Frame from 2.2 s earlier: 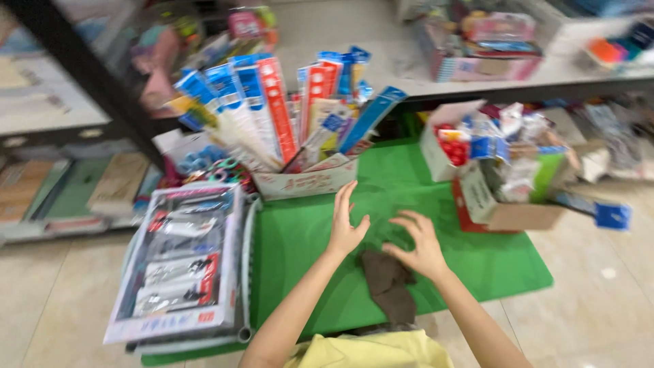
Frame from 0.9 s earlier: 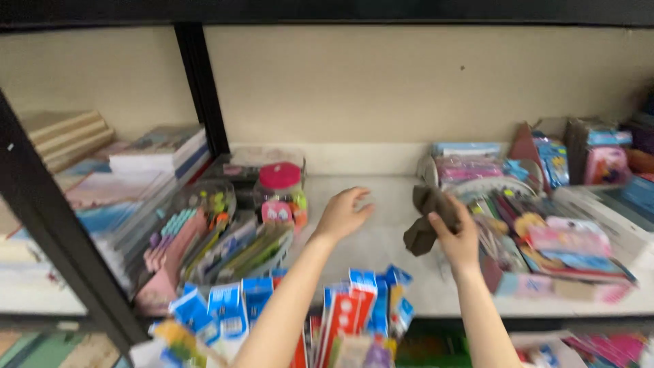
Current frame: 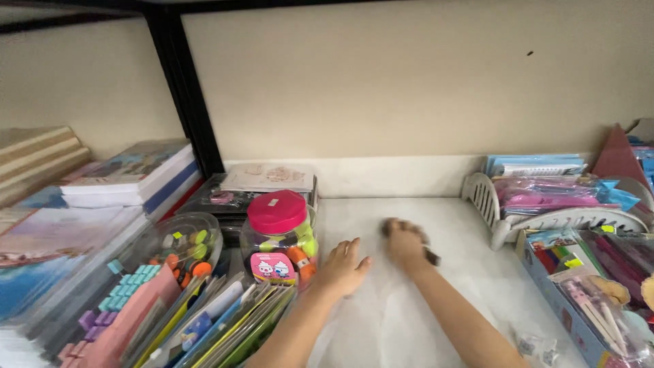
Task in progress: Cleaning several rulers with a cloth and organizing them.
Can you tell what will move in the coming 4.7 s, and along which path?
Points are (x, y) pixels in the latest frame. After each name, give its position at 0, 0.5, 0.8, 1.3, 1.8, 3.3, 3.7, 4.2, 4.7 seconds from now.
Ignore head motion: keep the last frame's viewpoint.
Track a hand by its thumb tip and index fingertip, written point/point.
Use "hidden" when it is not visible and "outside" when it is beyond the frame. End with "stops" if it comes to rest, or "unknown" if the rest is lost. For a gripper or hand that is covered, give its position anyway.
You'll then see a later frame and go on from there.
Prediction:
dark brown cloth: (407, 238) (397, 216) (326, 226) (406, 214) (384, 248) outside outside outside outside
small clear plastic wrapper: (538, 348) (538, 348) (538, 348) (538, 348) (538, 348) (538, 348) (538, 348) (576, 354) (624, 361)
left hand: (367, 261)/(354, 238) (356, 231)/(336, 221) (353, 232)/(336, 220) (353, 233)/(338, 220) (349, 238)/(335, 218) outside/(384, 328) outside outside outside
right hand: (391, 240)/(395, 222) (397, 227)/(401, 208) (353, 230)/(347, 217) (399, 224)/(398, 224) (377, 258)/(374, 248) outside outside outside outside

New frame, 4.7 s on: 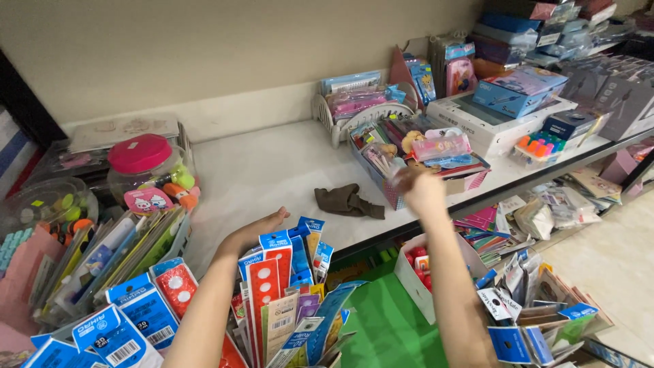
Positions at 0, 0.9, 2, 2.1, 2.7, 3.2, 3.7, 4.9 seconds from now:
dark brown cloth: (347, 201) (340, 207) outside outside outside outside outside outside
blue stencil ruler in sleeve: (332, 317) (332, 317) (332, 317) (332, 317) (337, 320) (342, 325) outside outside
left hand: (285, 210)/(288, 215) (274, 214)/(280, 219) outside outside outside outside outside outside
right hand: (403, 186)/(402, 177) (346, 211)/(344, 206) outside outside (351, 317)/(364, 293) (359, 320)/(364, 315) outside outside

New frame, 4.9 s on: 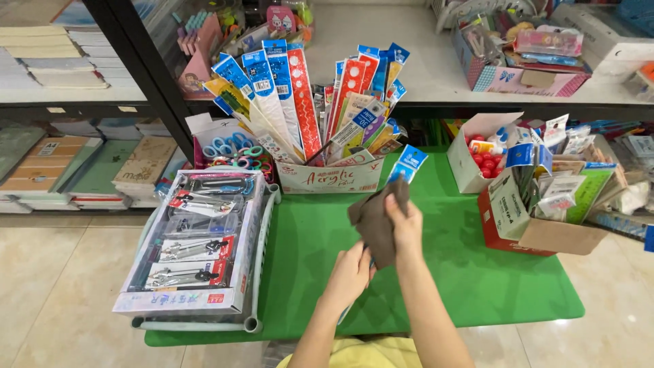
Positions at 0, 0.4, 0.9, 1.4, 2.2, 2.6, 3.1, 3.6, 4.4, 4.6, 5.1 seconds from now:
dark brown cloth: (376, 220) (361, 226) (404, 185) (407, 177) (360, 221) (380, 199) (368, 222) (367, 226) (370, 265) (358, 276) (415, 256)
blue stencil ruler in sleeve: (382, 227) (373, 222) (373, 235) (379, 234) (370, 219) (393, 196) (390, 185) (381, 171) (316, 187) (294, 181) (279, 207)
left hand: (370, 248)/(374, 257) (360, 247)/(363, 258) (368, 246)/(370, 255) (373, 248)/(377, 254) (357, 246)/(363, 238) (363, 241)/(368, 256) (366, 237)/(370, 243) (345, 231)/(349, 215) (316, 188)/(333, 186) (293, 177)/(309, 174) (257, 183)/(276, 179)
right hand: (388, 200)/(384, 199) (376, 206)/(374, 205) (426, 163)/(417, 161) (429, 147)/(423, 144) (371, 195)/(370, 194) (398, 171)/(392, 170) (382, 193)/(376, 195) (376, 202)/(374, 205) (355, 230)/(358, 233) (343, 250)/(344, 239) (422, 217)/(418, 211)

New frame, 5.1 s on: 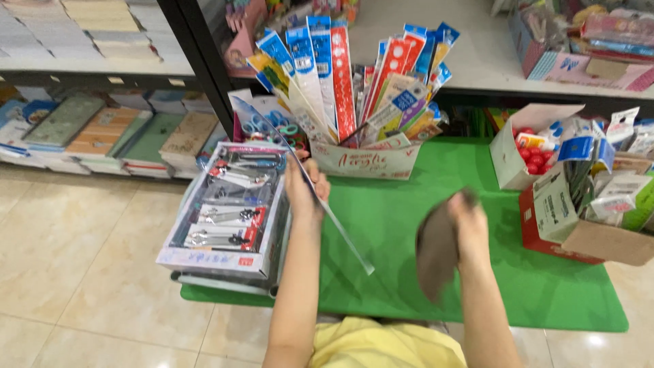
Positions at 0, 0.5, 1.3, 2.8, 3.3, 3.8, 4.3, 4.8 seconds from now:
dark brown cloth: (439, 245) (358, 252) (401, 250) (494, 195) (457, 214) (460, 203) (421, 215) (448, 209)
blue stencil ruler in sleeve: (307, 184) (325, 191) (347, 166) (395, 235) (411, 235) (410, 238) (387, 253) (398, 234)
left hand: (287, 157)/(305, 155) (319, 183)/(325, 166) (345, 157)/(350, 163) (406, 234)/(397, 224) (423, 229)/(417, 222) (422, 238)/(417, 226) (404, 238)/(401, 218) (385, 257)/(378, 222)
right hand: (452, 205)/(447, 199) (356, 242)/(355, 230) (416, 230)/(406, 227) (515, 179)/(516, 177) (457, 224)/(451, 213) (459, 194)/(459, 189) (425, 230)/(428, 212) (449, 221)/(444, 207)

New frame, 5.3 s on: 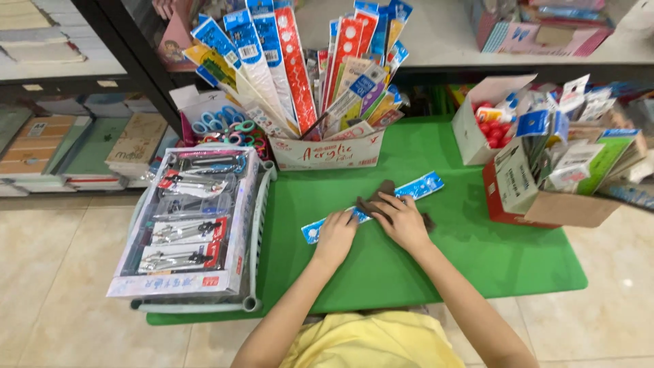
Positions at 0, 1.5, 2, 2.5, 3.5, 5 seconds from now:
dark brown cloth: (386, 202) (395, 213) (408, 194) (433, 202) (405, 213) (389, 187)
blue stencil ruler in sleeve: (372, 208) (377, 201) (389, 194) (412, 173) (428, 171) (442, 171)
grey ruler in clear sleeve with blue-white label: (335, 107) (347, 95) (326, 78) (313, 57) (373, 185) (378, 195)
left hand: (352, 229)/(353, 221) (336, 107)/(330, 101) (319, 93)/(313, 87) (311, 67)/(308, 63) (376, 176)/(376, 171) (338, 236)/(342, 229)
right hand: (376, 215)/(375, 203) (377, 219)/(381, 202) (395, 199)/(389, 191) (396, 196)/(386, 185) (394, 214)/(396, 205) (391, 192)/(390, 181)

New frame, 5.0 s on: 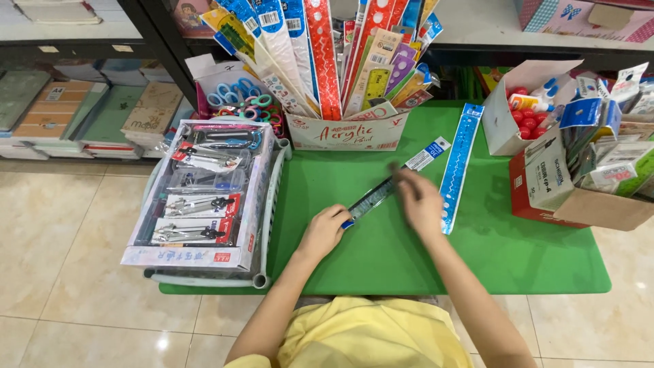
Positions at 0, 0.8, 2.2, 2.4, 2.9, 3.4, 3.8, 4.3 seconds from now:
dark brown cloth: (401, 179) (386, 215) (416, 173) (439, 147) (383, 214) (384, 217) (429, 150) (459, 190)
left hand: (343, 226)/(348, 218) (345, 226)/(348, 215) (344, 222)/(343, 216) (343, 223)/(342, 217) (342, 224)/(340, 220) (340, 224)/(338, 221) (338, 223)/(336, 221) (380, 197)/(379, 179)
right hand: (402, 185)/(402, 172) (357, 215)/(355, 210) (406, 170)/(404, 165) (435, 144)/(435, 141) (357, 210)/(353, 204) (349, 220)/(346, 212) (427, 146)/(426, 143) (467, 156)/(472, 153)

